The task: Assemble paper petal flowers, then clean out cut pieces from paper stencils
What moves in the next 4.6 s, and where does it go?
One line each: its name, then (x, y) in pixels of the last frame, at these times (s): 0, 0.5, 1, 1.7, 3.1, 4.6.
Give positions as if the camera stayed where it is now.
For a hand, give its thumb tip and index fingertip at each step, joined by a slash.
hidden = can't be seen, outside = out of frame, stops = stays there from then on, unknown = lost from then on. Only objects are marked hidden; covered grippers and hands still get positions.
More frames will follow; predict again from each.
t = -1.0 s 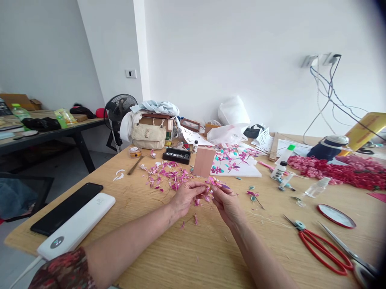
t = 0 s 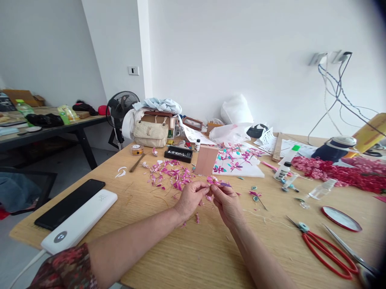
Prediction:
pink and purple paper flower on wire stem: (215, 182) (215, 184) (214, 184) (215, 185) (212, 197) (213, 201)
left hand: (211, 188)/(213, 191) (212, 187)/(213, 188) (212, 188)/(211, 191) (210, 188)/(211, 191) (206, 199)/(211, 197) (205, 203)/(210, 201)
right hand: (212, 186)/(213, 188) (211, 187)/(213, 188) (211, 188)/(213, 188) (211, 188)/(214, 190) (211, 185)/(207, 189) (216, 186)/(210, 195)

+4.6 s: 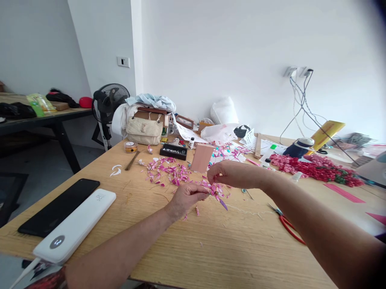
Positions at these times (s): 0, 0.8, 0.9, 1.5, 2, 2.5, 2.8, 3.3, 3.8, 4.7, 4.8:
pink and purple paper flower on wire stem: (215, 193) (217, 194) (216, 193) (214, 189) (216, 192) (212, 186) (204, 179) (214, 193) (206, 183) (219, 201) (212, 188)
left hand: (208, 196)/(212, 194) (210, 198)/(214, 196) (210, 197)/(214, 195) (208, 192)/(211, 189) (209, 195)/(213, 192) (206, 187)/(207, 186) (199, 182)/(201, 178) (206, 195)/(213, 195) (199, 184)/(202, 184) (211, 201)/(213, 204) (207, 192)/(208, 192)
right hand: (218, 180)/(213, 189) (220, 180)/(217, 188) (218, 178)/(214, 185) (213, 179)/(209, 178) (219, 183)/(221, 188) (216, 169)/(215, 171) (208, 190)/(205, 191) (215, 183)/(218, 191) (209, 202)/(209, 212) unknown

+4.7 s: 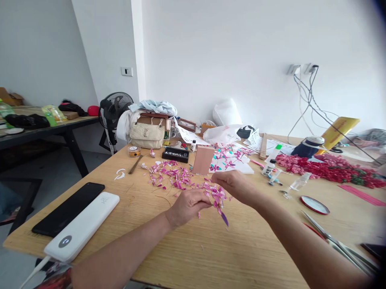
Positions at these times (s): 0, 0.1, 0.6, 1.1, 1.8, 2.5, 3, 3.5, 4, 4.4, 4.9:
pink and purple paper flower on wire stem: (218, 203) (211, 191) (219, 203) (219, 211) (208, 186) (210, 189) (212, 194) (206, 186) (202, 181) (208, 189) (211, 191)
left hand: (210, 203)/(213, 206) (205, 194)/(207, 194) (212, 205)/(213, 208) (211, 205)/(213, 209) (202, 189)/(204, 190) (204, 191)/(205, 196) (209, 198)/(211, 199) (201, 188)/(202, 190) (198, 186)/(200, 188) (203, 192)/(206, 192) (205, 194)/(208, 195)

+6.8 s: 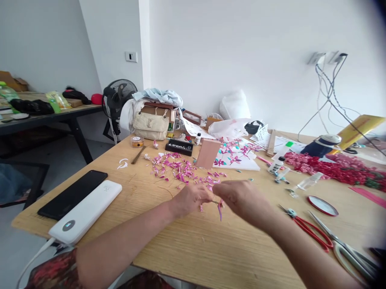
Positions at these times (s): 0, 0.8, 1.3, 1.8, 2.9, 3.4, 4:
pink and purple paper flower on wire stem: (220, 206) (230, 210) (221, 195) (214, 183) (195, 166) (202, 170) (207, 174)
left hand: (212, 201)/(216, 206) (220, 209)/(222, 211) (211, 198)/(213, 203) (208, 188)/(208, 189) (195, 173)/(195, 173) (199, 177)/(200, 177) (204, 181)/(201, 181)
right hand: (222, 192)/(223, 202) (223, 181)/(229, 192) (219, 203)/(214, 211) (214, 214)/(212, 221) (234, 194)/(229, 185) (196, 177)/(198, 178) (202, 178)/(204, 182)

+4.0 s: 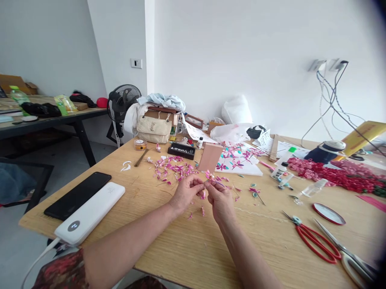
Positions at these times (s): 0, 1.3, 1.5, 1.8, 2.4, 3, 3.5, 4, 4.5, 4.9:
pink and purple paper flower on wire stem: (210, 178) (215, 180) (214, 180) (211, 181) (212, 181) (211, 181) (230, 207) (235, 231) (233, 206) (228, 178)
left hand: (207, 185)/(203, 185) (202, 182)/(205, 190) (200, 180)/(201, 186) (205, 186)/(205, 188) (209, 188)/(209, 191) (203, 185)/(205, 188) (218, 207)/(219, 208) (220, 219)/(222, 225) (222, 199)/(224, 205) (220, 182)/(217, 183)
right hand: (205, 182)/(206, 186) (211, 183)/(212, 187) (209, 184)/(209, 187) (207, 185)/(207, 191) (208, 184)/(209, 188) (205, 187)/(204, 191) (225, 190)/(229, 199) (232, 191)/(233, 201) (236, 198)/(237, 208) (229, 205)/(230, 216)

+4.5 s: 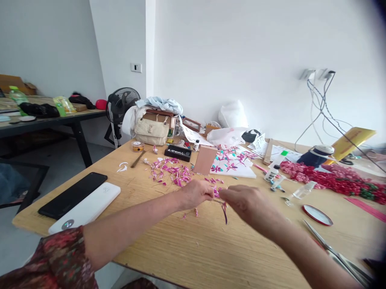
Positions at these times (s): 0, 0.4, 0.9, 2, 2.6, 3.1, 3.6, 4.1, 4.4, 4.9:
pink and purple paper flower on wire stem: (224, 206) (220, 178) (232, 185) (239, 225) (234, 197) (230, 177) (240, 186) (237, 223) (237, 175) (252, 214)
left hand: (214, 199)/(215, 204) (212, 182)/(209, 183) (220, 190)/(218, 190) (222, 210)/(225, 217) (219, 193)/(221, 198) (217, 179)/(216, 182) (223, 189)/(222, 190) (224, 207)/(225, 212) (223, 180)/(222, 182) (230, 203)/(229, 205)
right hand: (227, 197)/(227, 207) (221, 204)/(222, 216) (231, 191)/(231, 201) unknown

